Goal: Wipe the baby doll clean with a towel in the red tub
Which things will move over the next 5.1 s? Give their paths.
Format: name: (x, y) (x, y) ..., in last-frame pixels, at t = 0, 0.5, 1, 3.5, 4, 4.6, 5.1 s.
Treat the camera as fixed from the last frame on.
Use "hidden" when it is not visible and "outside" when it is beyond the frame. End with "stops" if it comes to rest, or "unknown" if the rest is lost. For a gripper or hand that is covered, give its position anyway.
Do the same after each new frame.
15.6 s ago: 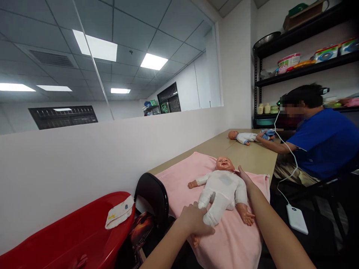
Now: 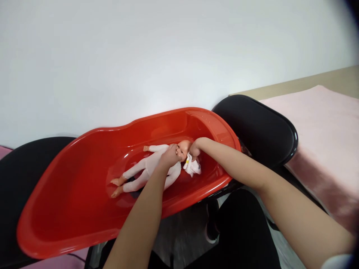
small white patterned towel: hidden (182, 165) (160, 152) (162, 154) (162, 152) (151, 154) (135, 165)

